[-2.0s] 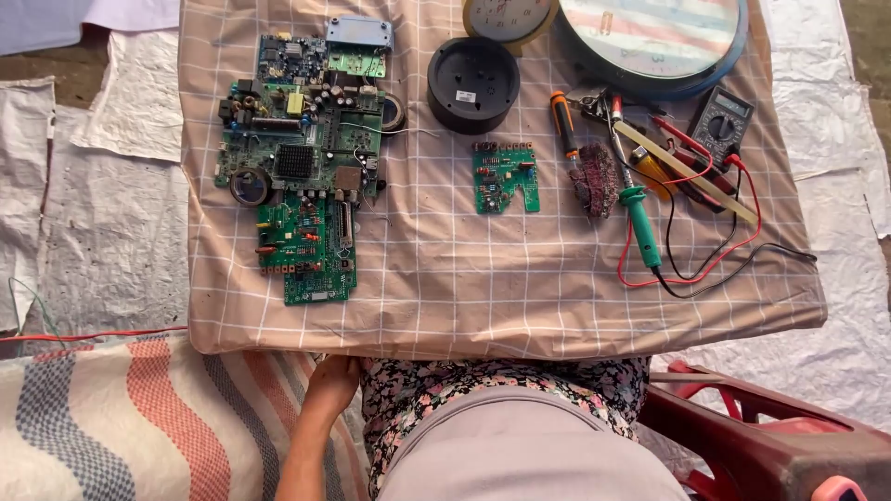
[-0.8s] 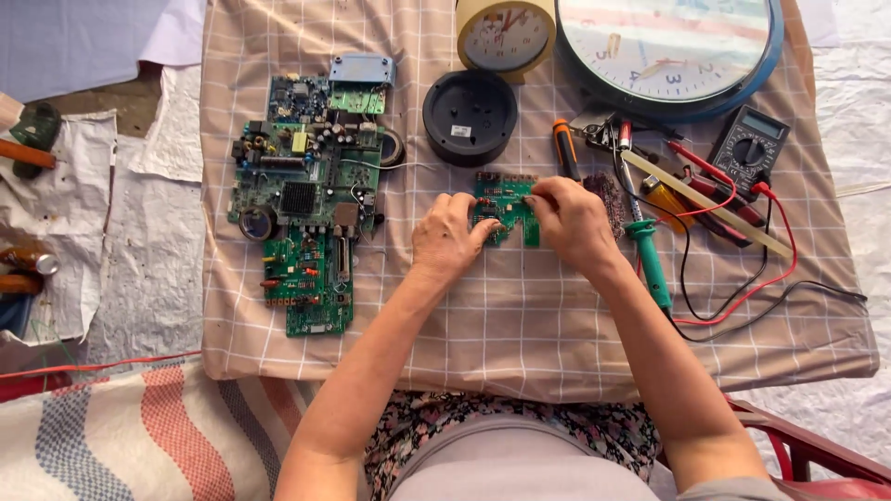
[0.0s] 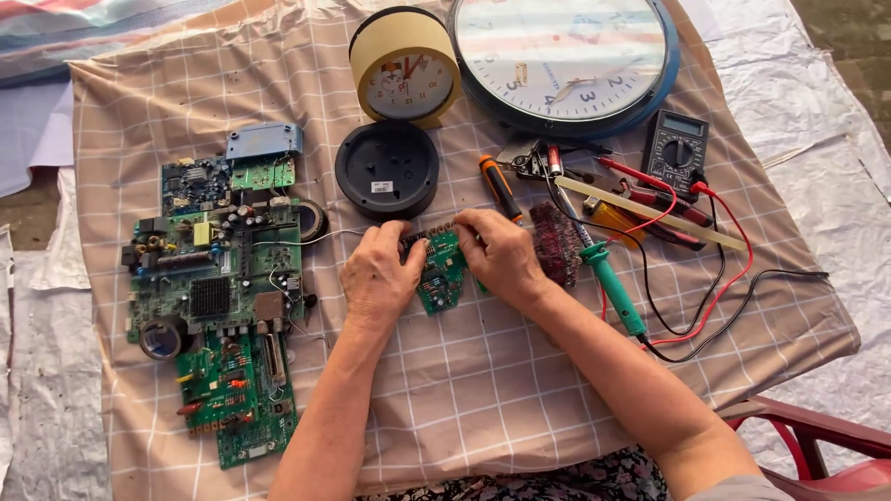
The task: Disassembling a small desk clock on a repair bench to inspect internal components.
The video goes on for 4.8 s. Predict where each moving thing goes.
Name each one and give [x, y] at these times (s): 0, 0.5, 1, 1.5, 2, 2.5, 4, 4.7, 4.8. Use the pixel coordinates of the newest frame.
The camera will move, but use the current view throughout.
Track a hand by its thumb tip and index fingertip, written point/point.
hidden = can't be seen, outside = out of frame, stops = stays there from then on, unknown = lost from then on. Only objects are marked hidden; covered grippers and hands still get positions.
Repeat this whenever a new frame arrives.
small green notched circuit board: [445, 264] [458, 268] [458, 270] [424, 272] [419, 270] [417, 271] [420, 276] [401, 284] [400, 284]
orange and black screwdriver: [504, 195] [504, 195] [565, 149] [522, 165] [477, 190] stops
green-handled soldering iron: [599, 262] [599, 262] [599, 262] [599, 262] [605, 269] [610, 275] [574, 212] [536, 232] [536, 232]
dark red patterned rag: [555, 244] [555, 244] [555, 244] [555, 244] [555, 244] [571, 256] [589, 264] [603, 256] [603, 256]
left hand: [426, 242]/[408, 230] [434, 242]/[429, 233] [436, 244]/[431, 235] [403, 241]/[399, 235] [399, 240]/[388, 228] [398, 231]/[385, 220] [417, 250]/[402, 243] [392, 250]/[378, 245] [393, 249]/[377, 243]
right hand: [457, 225]/[453, 219] [513, 212]/[522, 193] [542, 191]/[571, 146] [508, 198]/[515, 184] [521, 199]/[530, 178] [617, 322]/[632, 279] [609, 253]/[627, 238] [401, 220]/[398, 193] [402, 215]/[401, 194]

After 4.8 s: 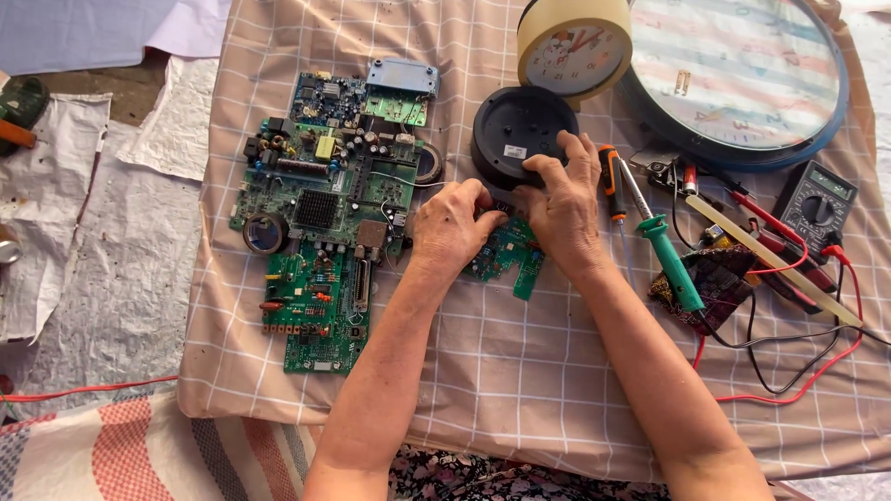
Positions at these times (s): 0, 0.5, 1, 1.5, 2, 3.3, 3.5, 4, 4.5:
small green notched circuit board: [508, 250] [522, 256] [525, 270] [564, 287] stops
black round clock housing: [523, 138] [526, 138] [533, 142] [568, 155] [525, 178] [559, 224] [538, 212] [555, 223] [551, 222]
black round clock back cover: [526, 132] [530, 132] [543, 136] [583, 151] [548, 176] [590, 230] [566, 216] [585, 225] [581, 223]
left hand: [499, 217]/[486, 206] [516, 210]/[511, 195] [528, 207]/[529, 200] [506, 215]/[493, 197] [456, 173]/[500, 137] [554, 252]/[566, 163] [508, 218]/[554, 186] [523, 224]/[557, 193] [519, 225]/[549, 190]
right hand: [519, 187]/[529, 165] [530, 189]/[538, 161] [540, 194]/[557, 174] [569, 212]/[590, 195] [539, 245]/[562, 227] [573, 252]/[624, 170] [569, 257]/[621, 184] [571, 245]/[583, 227] [579, 236]/[586, 228]

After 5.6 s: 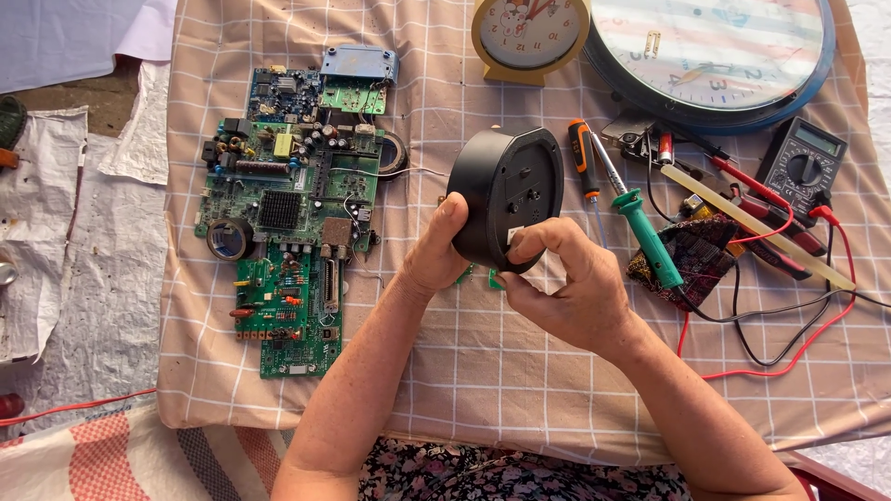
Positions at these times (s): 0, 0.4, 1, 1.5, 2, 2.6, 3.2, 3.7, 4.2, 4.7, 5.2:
small green notched circuit board: [487, 276] [487, 276] [487, 276] [487, 276] [487, 276] [460, 241] [495, 250] [502, 250] [536, 227] [570, 238] [598, 230]
black round clock housing: [498, 198] [493, 189] [481, 176] [467, 162] [365, 130] [402, 135] [417, 143] [449, 156] [464, 161] [457, 160] [487, 181]
black round clock back cover: [526, 198] [515, 184] [490, 168] [552, 138] [525, 144] [528, 134] stops
clock dial with black movement: hidden hidden hidden [469, 167] [366, 133] [403, 139] [420, 146] [449, 160] [465, 166] [458, 164] [492, 185]
left hand: [461, 197]/[505, 173] [459, 188]/[500, 168] [438, 177]/[479, 156] [375, 153]/[465, 135] [281, 153]/[362, 105] [311, 152]/[388, 109] [326, 156]/[401, 105] [356, 160]/[441, 121] [370, 160]/[450, 130] [360, 158]/[445, 127] [396, 162]/[477, 147]
right hand: [509, 272]/[524, 255] [517, 251]/[524, 241] [530, 231]/[523, 215] [576, 195]/[581, 197] [550, 183]/[554, 165] [492, 231]/[491, 223] [535, 214]/[533, 211] [534, 238]/[531, 233] [549, 236]/[544, 221] [597, 233]/[595, 234] [554, 201]/[563, 192]

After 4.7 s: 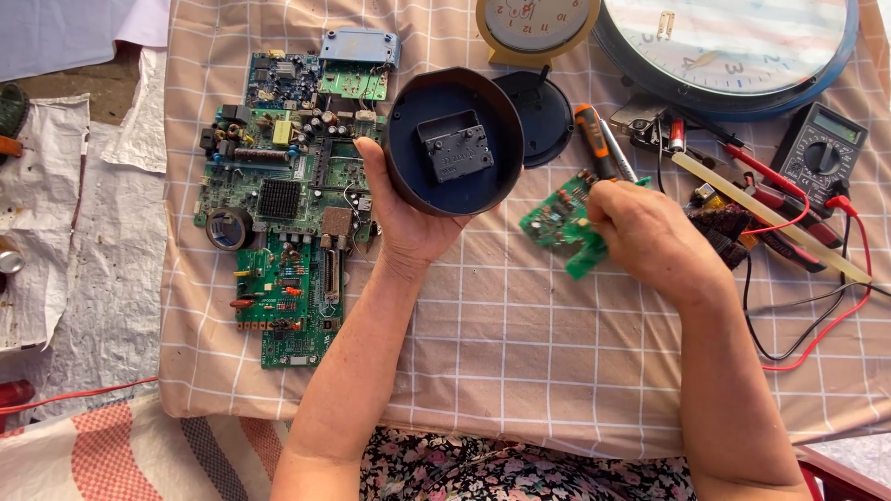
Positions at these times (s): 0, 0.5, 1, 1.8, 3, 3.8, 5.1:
black round clock housing: [454, 142] [485, 165] [510, 191] [480, 178] [413, 117] [504, 184] [515, 184]
clock dial with black movement: [454, 146] [490, 168] [516, 195] [523, 183] [485, 249] stops
left hand: [354, 141]/[442, 108] [392, 144]/[475, 128] [427, 163]/[515, 152] [405, 154]/[509, 132] [314, 139]/[407, 88] [399, 150]/[508, 125] [466, 162]/[462, 124]
right hand: [599, 220]/[597, 220] [554, 186]/[564, 176] [515, 228]/[535, 172] [528, 232]/[561, 177] [498, 277]/[497, 230] [564, 213]/[555, 148] [581, 194]/[576, 148]

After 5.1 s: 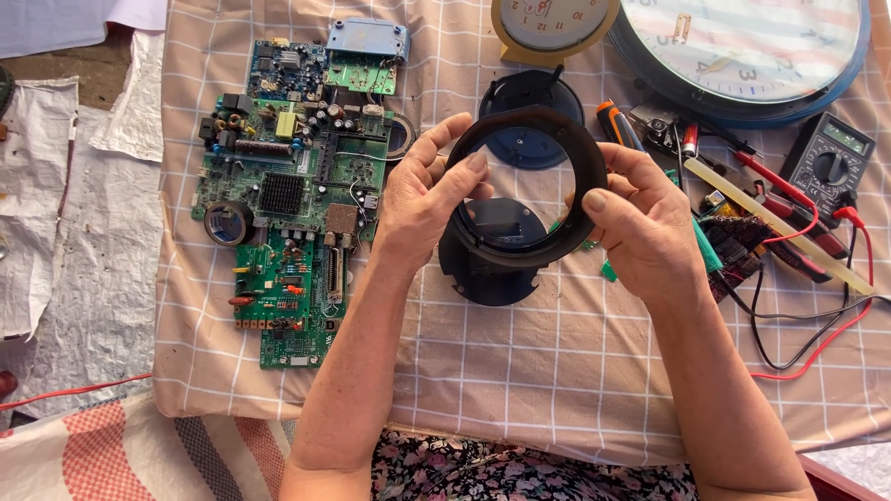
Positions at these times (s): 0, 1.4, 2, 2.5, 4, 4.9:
black round clock housing: [525, 186] [523, 156] [442, 106] [443, 130] [435, 122] [435, 122]
clock dial with black movement: [491, 253] [491, 253] [488, 250] [489, 250] [526, 276] [537, 235]
left hand: [477, 163]/[471, 123] [490, 171]/[468, 135] [398, 119]/[385, 124] [397, 114]/[363, 117] [488, 192]/[503, 181] [490, 209]/[496, 222]
right hand: [593, 198]/[588, 151] [570, 202]/[581, 156] [509, 249]/[515, 211] [502, 262]/[507, 225] [552, 280]/[528, 245] [612, 186]/[549, 230]

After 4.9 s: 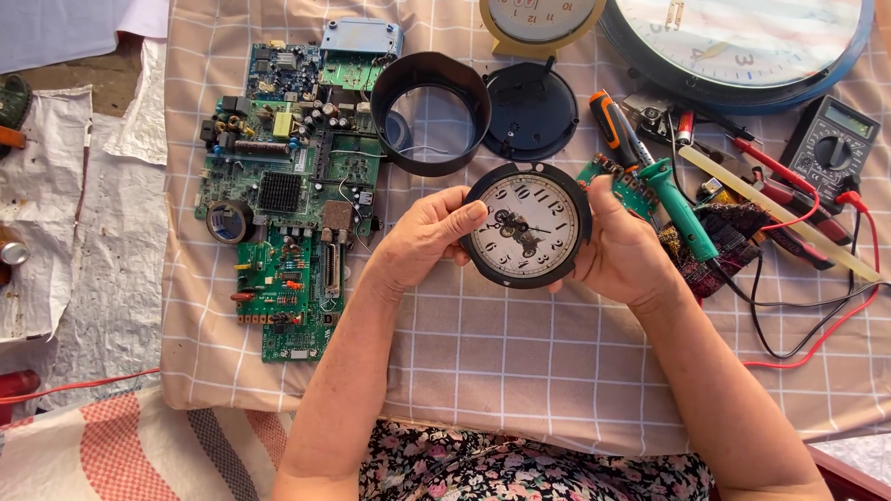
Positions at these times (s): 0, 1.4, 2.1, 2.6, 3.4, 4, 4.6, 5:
clock dial with black movement: [525, 225] [529, 249] [534, 258] [545, 259] [508, 252] [532, 223] [527, 223] [548, 217]
left hand: [482, 202]/[489, 215] [466, 222]/[469, 209] [150, 311]/[181, 299] [132, 305]/[172, 279] [167, 304]/[175, 287] [510, 186]/[509, 171] [489, 195]/[498, 190] [436, 172]/[442, 162]
right hand: [602, 176]/[540, 221] [558, 208]/[547, 210] [565, 209]/[554, 219] [578, 213]/[566, 225] [533, 227]/[529, 226] [576, 202]/[565, 205] [568, 207]/[564, 190] [604, 196]/[602, 178]

